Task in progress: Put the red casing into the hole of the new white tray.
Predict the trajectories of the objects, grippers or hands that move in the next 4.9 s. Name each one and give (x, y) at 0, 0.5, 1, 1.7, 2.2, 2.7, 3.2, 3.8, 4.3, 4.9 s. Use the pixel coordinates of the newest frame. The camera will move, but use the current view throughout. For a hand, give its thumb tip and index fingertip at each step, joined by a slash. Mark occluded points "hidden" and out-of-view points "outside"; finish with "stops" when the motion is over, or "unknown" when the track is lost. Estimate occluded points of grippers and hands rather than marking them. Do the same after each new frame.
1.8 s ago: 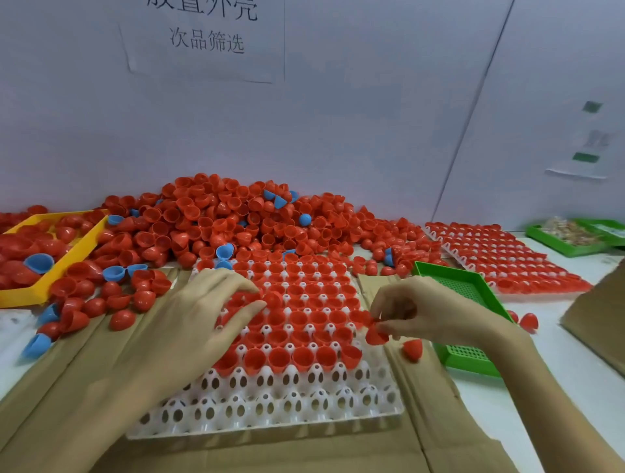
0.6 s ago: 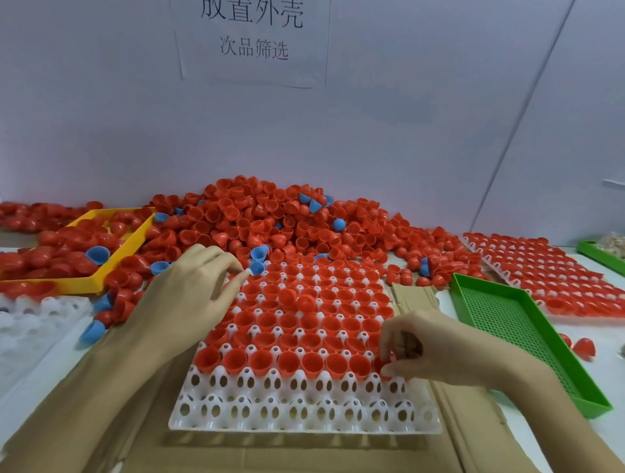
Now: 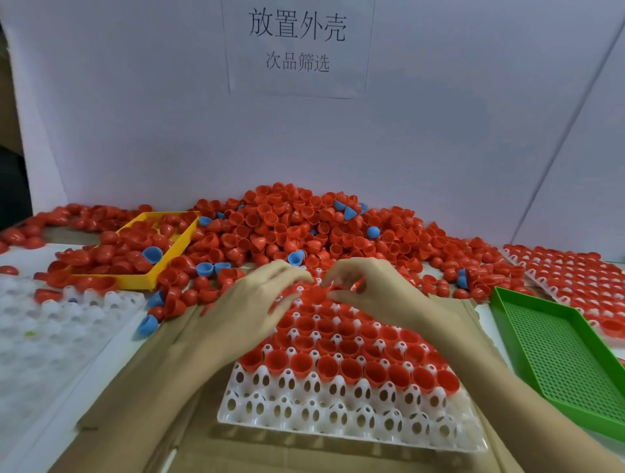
white tray with holes: (347, 356) (347, 356) (351, 350) (355, 324) (365, 333) stops
pair of red casings: (311, 295) (294, 291) (256, 324) (278, 284) (272, 313) (272, 377) stops
left hand: (299, 293)/(313, 280) (284, 298)/(301, 276) (256, 313)/(267, 306) (281, 282)/(276, 274) (270, 314)/(274, 306) (273, 369)/(277, 363) (282, 369)/(281, 363) (258, 295)/(251, 301) (256, 298)/(247, 304) (250, 279)/(248, 281)
right hand: (331, 293)/(323, 286) (355, 264)/(346, 260) (419, 291)/(418, 307) (421, 284)/(420, 291) (430, 290)/(425, 289) (433, 291)/(429, 290) (439, 298)/(430, 293) (372, 249)/(365, 241) (321, 243)/(321, 248) (289, 227)/(292, 214)

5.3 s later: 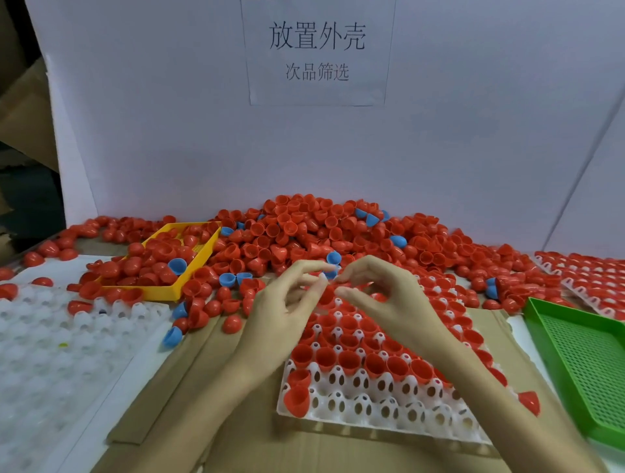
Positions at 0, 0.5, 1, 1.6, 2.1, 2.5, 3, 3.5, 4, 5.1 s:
pair of red casings: (329, 291) (333, 338) (327, 396) stops
pair of red casings: hidden hidden hidden hidden hidden hidden (328, 311) (298, 299) (257, 284) (346, 325)
left hand: (325, 283)/(336, 269) (330, 341)/(339, 330) (336, 388)/(327, 382) (332, 407)/(324, 391) (345, 364)/(327, 357) (342, 326)/(332, 332) (345, 300)/(350, 289) (324, 295)/(332, 289) (275, 274)/(263, 269) (356, 329)/(359, 307)
right hand: (339, 290)/(342, 281) (393, 280)/(379, 279) (472, 263)/(455, 266) (495, 306)/(475, 285) (464, 298)/(462, 293) (476, 278)/(479, 268) (355, 319)/(344, 295) (355, 307)/(350, 291) (231, 214)/(223, 185) (356, 314)/(351, 314)

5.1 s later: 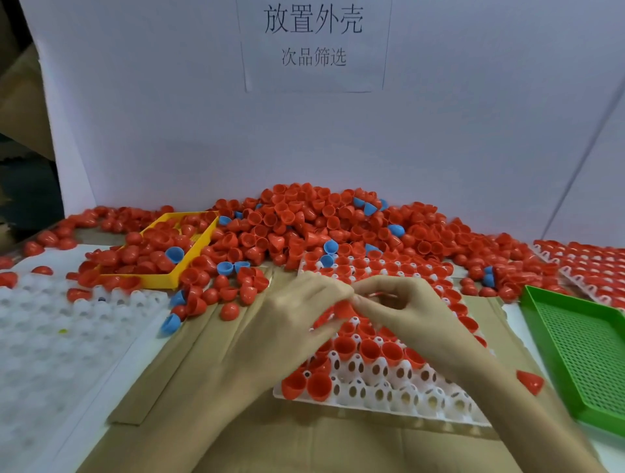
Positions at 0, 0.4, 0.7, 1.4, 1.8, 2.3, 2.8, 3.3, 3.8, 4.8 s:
pair of red casings: (340, 310) (349, 388) (343, 384) stops
red casing: (530, 381) (530, 381) (530, 381) (530, 381) (530, 381) (530, 381) (530, 381) (451, 349) (350, 309) hidden
left hand: (349, 314)/(353, 293) (318, 271)/(318, 279) (335, 299)/(326, 311) (318, 295)/(310, 304) (319, 294)/(311, 306) (360, 315)/(365, 286) (216, 239)/(210, 211) (295, 282)/(296, 256) (371, 321)/(362, 285) (256, 288)/(256, 283)
right hand: (350, 299)/(345, 299) (340, 384)/(334, 372) (336, 381)/(331, 368) (467, 286)/(461, 274) (468, 289)/(462, 281) (409, 275)/(388, 269) (446, 284)/(428, 283) (508, 380)/(496, 368) (351, 297)/(343, 292) (396, 283)/(379, 283)

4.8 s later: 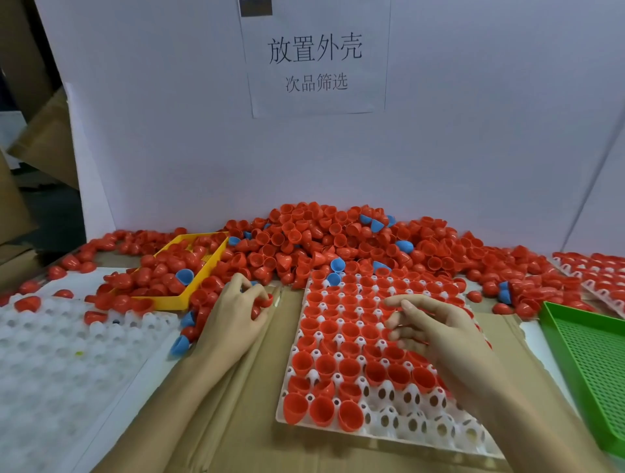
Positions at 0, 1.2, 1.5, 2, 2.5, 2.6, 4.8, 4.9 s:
pair of red casings: hidden (361, 341) (358, 344) (379, 397) (378, 415) stops
left hand: (264, 309)/(264, 303) (351, 337)/(360, 323) (349, 340)/(362, 321) (294, 309)/(299, 301) (299, 321)/(301, 320) (297, 320)/(300, 320) (351, 325)/(351, 285) (341, 320)/(349, 289)
right hand: (402, 303)/(384, 304) (377, 349)/(367, 327) (367, 344)/(360, 331) (382, 391)/(377, 385) (376, 419)/(382, 409) (369, 423)/(381, 411) (388, 349)/(380, 335) (403, 352)/(399, 340)

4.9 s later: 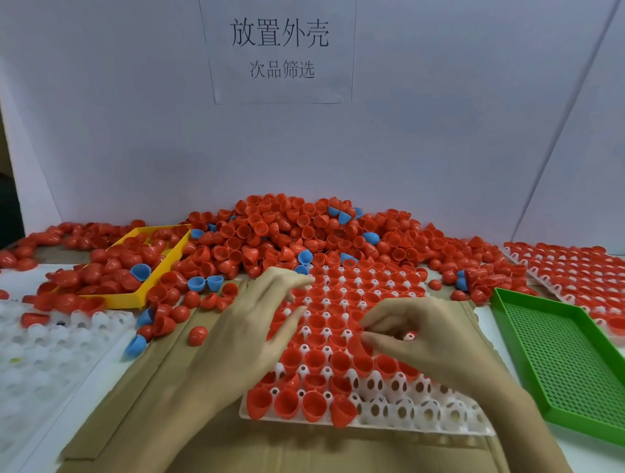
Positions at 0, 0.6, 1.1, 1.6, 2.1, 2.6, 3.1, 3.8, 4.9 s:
pair of red casings: (359, 341) (370, 405) stops
pair of red casings: hidden hidden hidden hidden hidden (398, 246) (344, 328) (400, 401) (391, 403)
left hand: (304, 311)/(313, 280) (310, 334)/(313, 327) unknown
right hand: (365, 340)/(361, 329) (365, 399)/(363, 394) (366, 390)/(366, 382) (391, 255)/(383, 249) (396, 257)/(386, 249) (399, 239)/(409, 235) (356, 317)/(356, 308) (397, 397)/(399, 383) (427, 286)/(420, 273)

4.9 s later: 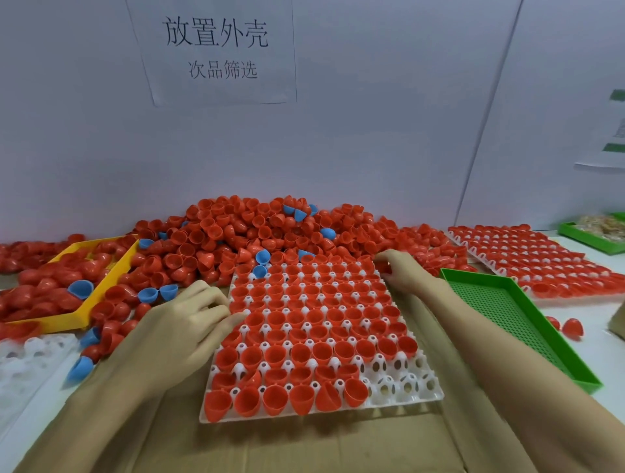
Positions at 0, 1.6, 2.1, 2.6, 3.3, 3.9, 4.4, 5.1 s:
pair of red casings: (381, 265) hidden hidden (378, 384) stops
pair of red casings: hidden hidden hidden hidden (393, 264) (396, 317) (403, 385) (400, 382)

